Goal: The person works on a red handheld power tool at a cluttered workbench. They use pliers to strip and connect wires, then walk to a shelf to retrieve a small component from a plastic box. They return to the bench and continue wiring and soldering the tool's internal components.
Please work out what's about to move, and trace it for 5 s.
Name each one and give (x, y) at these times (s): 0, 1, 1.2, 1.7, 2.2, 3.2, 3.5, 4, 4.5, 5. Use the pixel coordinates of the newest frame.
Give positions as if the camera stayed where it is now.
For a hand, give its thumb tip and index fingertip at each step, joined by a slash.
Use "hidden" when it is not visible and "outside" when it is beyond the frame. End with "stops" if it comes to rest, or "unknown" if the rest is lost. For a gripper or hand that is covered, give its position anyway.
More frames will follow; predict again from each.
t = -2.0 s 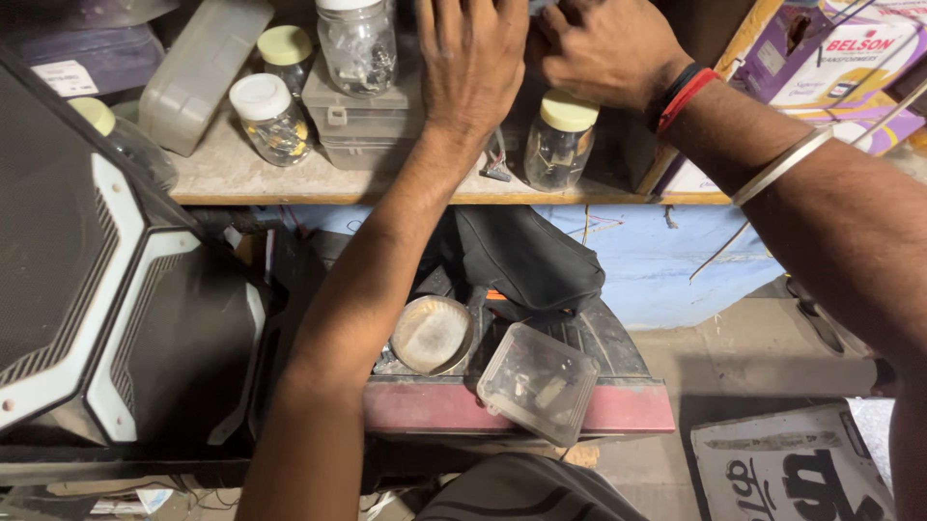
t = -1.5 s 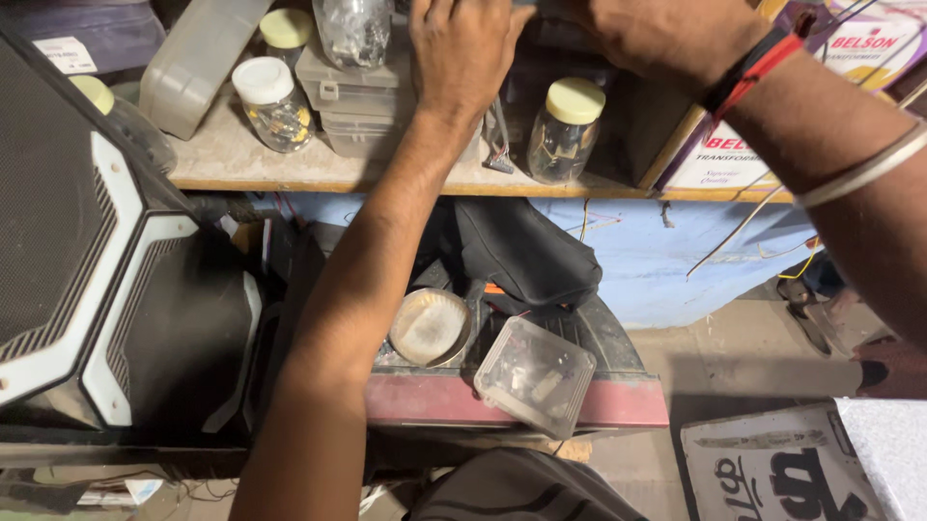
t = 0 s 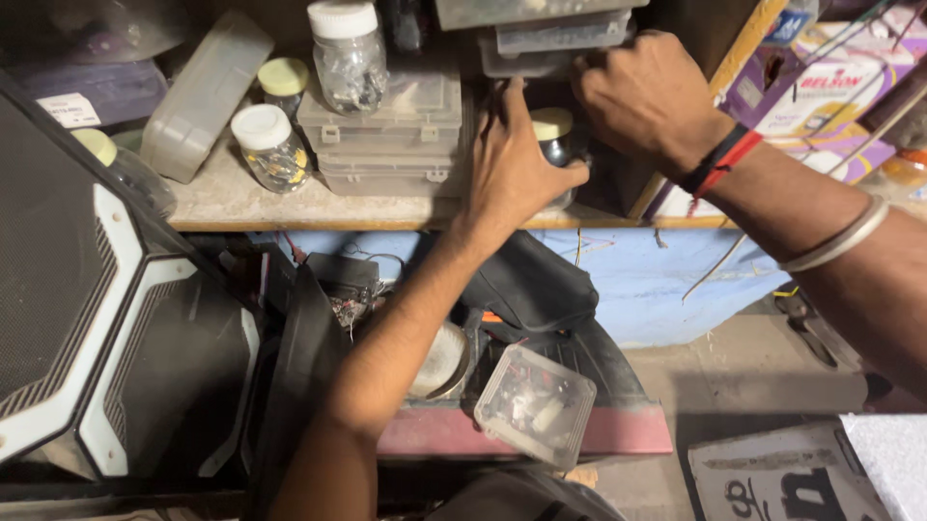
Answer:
small jar with pale yellow lid: (553, 151) (514, 150) (512, 146) (540, 153) (533, 170) stops
small pinkish clear box of black sockets: hidden (549, 95) (565, 87) (675, 169) (639, 330) (618, 407) (617, 414) (615, 425) (606, 425) (601, 414)
left hand: (583, 165)/(515, 69) (539, 146)/(493, 63) (533, 144)/(488, 73) (573, 160)/(548, 111) (552, 205)/(513, 159) (552, 370)/(626, 368) (559, 370)/(635, 377) (564, 383)/(628, 387) (552, 384)/(612, 391) (535, 373)/(623, 371)
right hand: (592, 98)/(601, 88) (595, 130)/(617, 74) (612, 116)/(618, 61) (737, 227)/(772, 188) (696, 352)/(722, 369) (721, 366)/(741, 354) (671, 447)/(672, 425) (640, 415)/(628, 393) (615, 423)/(602, 409) (766, 327)/(765, 337)

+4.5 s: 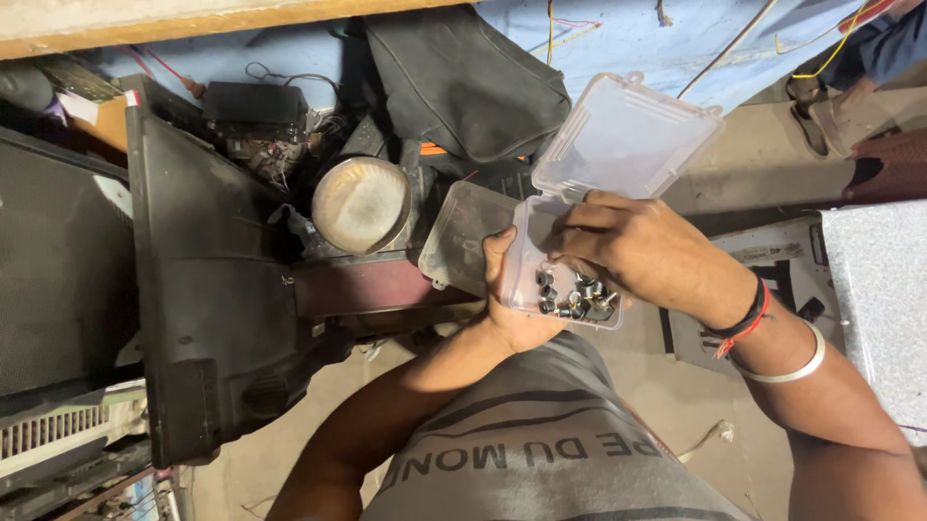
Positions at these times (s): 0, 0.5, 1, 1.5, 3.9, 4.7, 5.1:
small pinkish clear box of black sockets: (565, 263) (534, 274) (547, 267) (459, 282) hidden hidden hidden
small black socket component: hidden (750, 137) hidden hidden (601, 205) hidden hidden
left hand: (506, 224)/(574, 226) (481, 218)/(587, 205) (476, 221)/(576, 206) (442, 216)/(519, 186) unknown
right hand: (572, 266)/(557, 252) (777, 129)/(772, 143) (733, 167)/(711, 187) (558, 302)/(560, 239) (626, 201)/(600, 223) (655, 136)/(622, 150) (511, 192)/(508, 189)

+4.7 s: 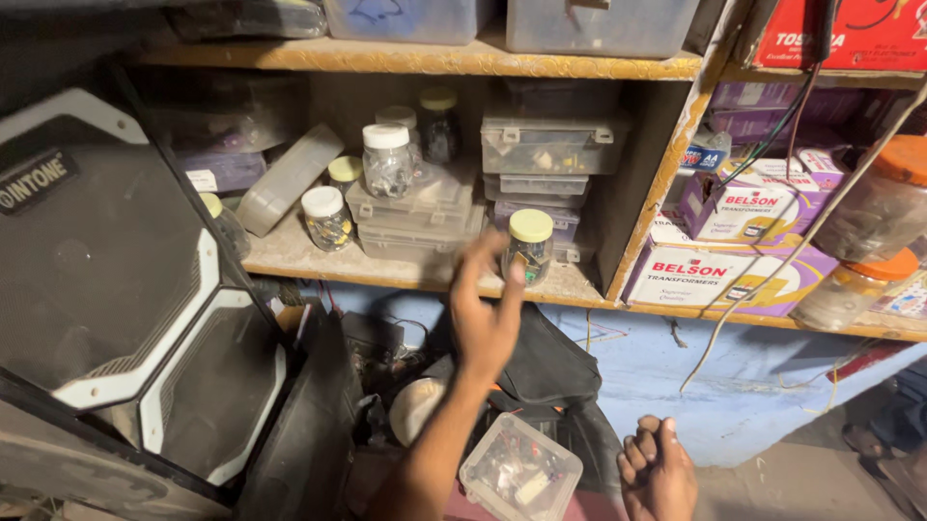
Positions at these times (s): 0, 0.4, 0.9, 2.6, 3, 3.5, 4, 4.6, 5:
large clear box of circuit boards: (225, 116) hidden hidden hidden (297, 139) (481, 392) (616, 436) outside outside
left hand: (519, 274)/(506, 255) (529, 409)/(567, 402) (486, 416)/(511, 406) (367, 413)/(383, 443) (380, 394)/(399, 418) (399, 430)/(453, 408) (533, 479)/(556, 481) outside outside
right hand: (670, 420)/(643, 426) (546, 424)/(543, 423) (483, 435)/(484, 430) unknown

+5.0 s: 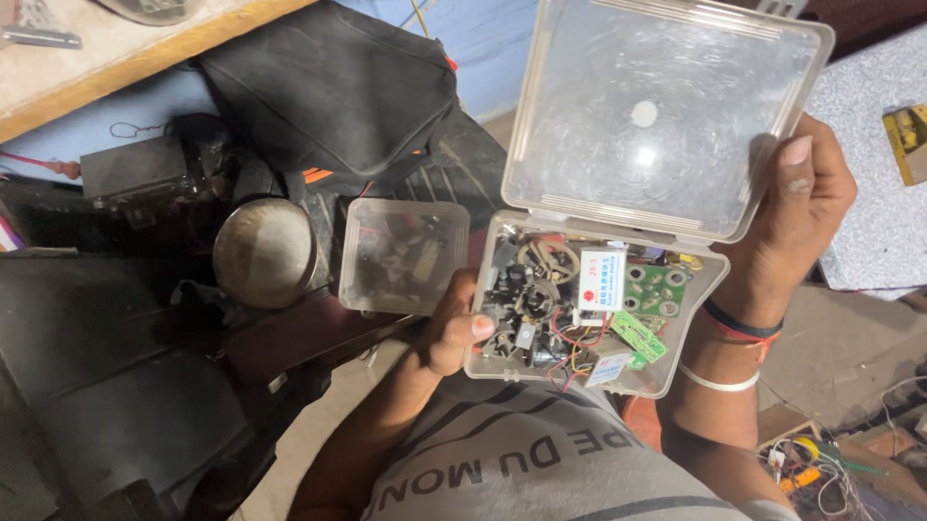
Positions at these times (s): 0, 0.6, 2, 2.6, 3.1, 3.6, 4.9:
large clear box of circuit boards: (591, 301) (586, 306) (531, 274) (507, 262) (473, 248) (324, 269) outside
left hand: (486, 325)/(519, 311) (476, 331)/(510, 301) (423, 306)/(455, 272) (415, 296)/(447, 265) (392, 266)/(429, 239) (265, 334)/(290, 286) (405, 293)/(361, 250)
right hand: (801, 149)/(762, 131) (769, 141)/(739, 112) (676, 182)/(641, 141) (601, 188)/(602, 153) (520, 203)/(503, 154) (426, 296)/(378, 237) outside

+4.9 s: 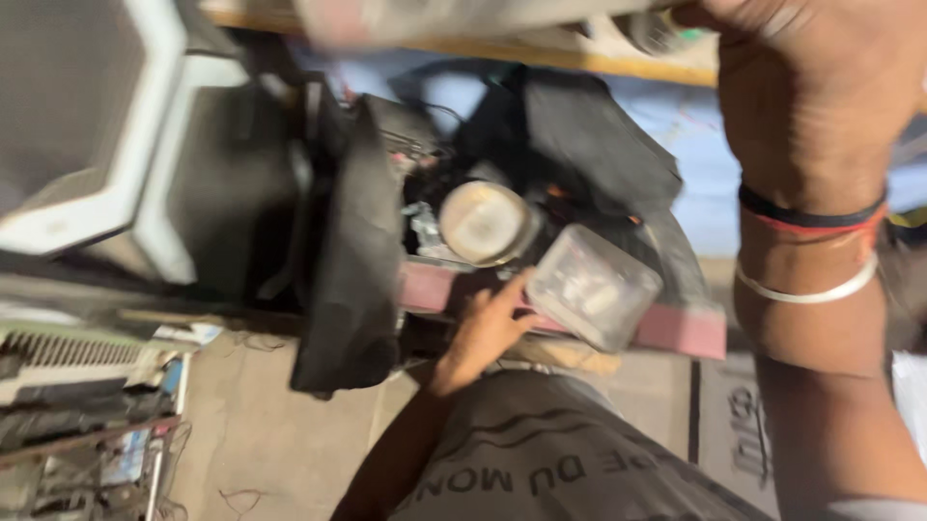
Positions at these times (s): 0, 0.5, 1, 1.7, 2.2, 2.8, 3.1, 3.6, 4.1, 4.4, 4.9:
square clear box of wired parts: (592, 287) (575, 306) (587, 286) (674, 256) (650, 270) (657, 260) (645, 263) (638, 265) (633, 262) (633, 271) (633, 288)
left hand: (539, 319)/(529, 265) (542, 303)/(535, 266) (543, 288)/(550, 274) (614, 210)/(613, 198) (596, 210)/(594, 199) (600, 211)/(597, 200) (603, 203)/(600, 193) (606, 188)/(602, 179) (595, 188)/(592, 176) (588, 199)/(568, 191) (626, 268)/(623, 256)

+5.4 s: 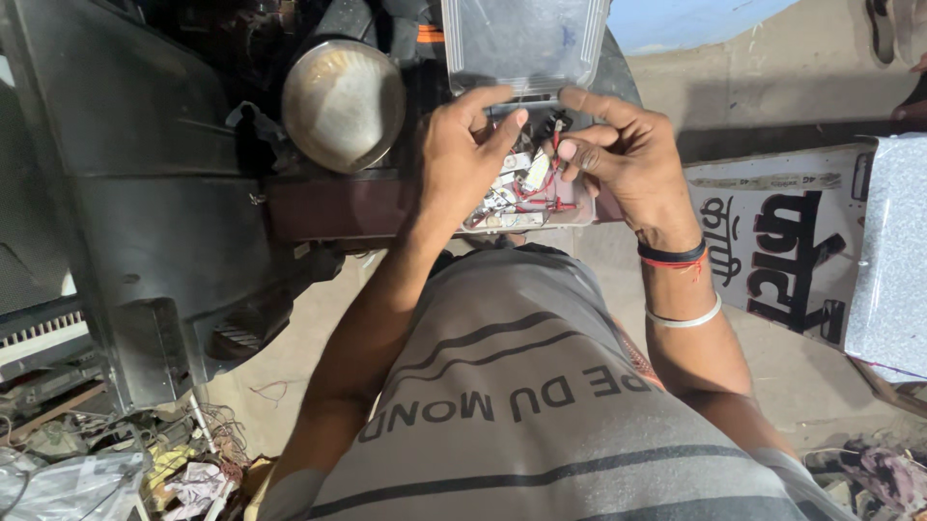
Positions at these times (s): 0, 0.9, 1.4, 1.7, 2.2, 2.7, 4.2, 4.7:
LED with red and black wires: (553, 137) (553, 148) (678, 189) (722, 215) (641, 209) (648, 273) outside outside
left hand: (525, 113)/(510, 96) (538, 128)/(546, 136) (689, 205)/(690, 193) (732, 207)/(721, 219) (617, 182)/(625, 187) (643, 267)/(633, 270) outside outside
right hand: (564, 149)/(565, 100) (574, 195)/(574, 162) (679, 217)/(696, 211) (748, 265)/(749, 266) (670, 284)/(667, 273) (594, 184)/(590, 169) outside outside

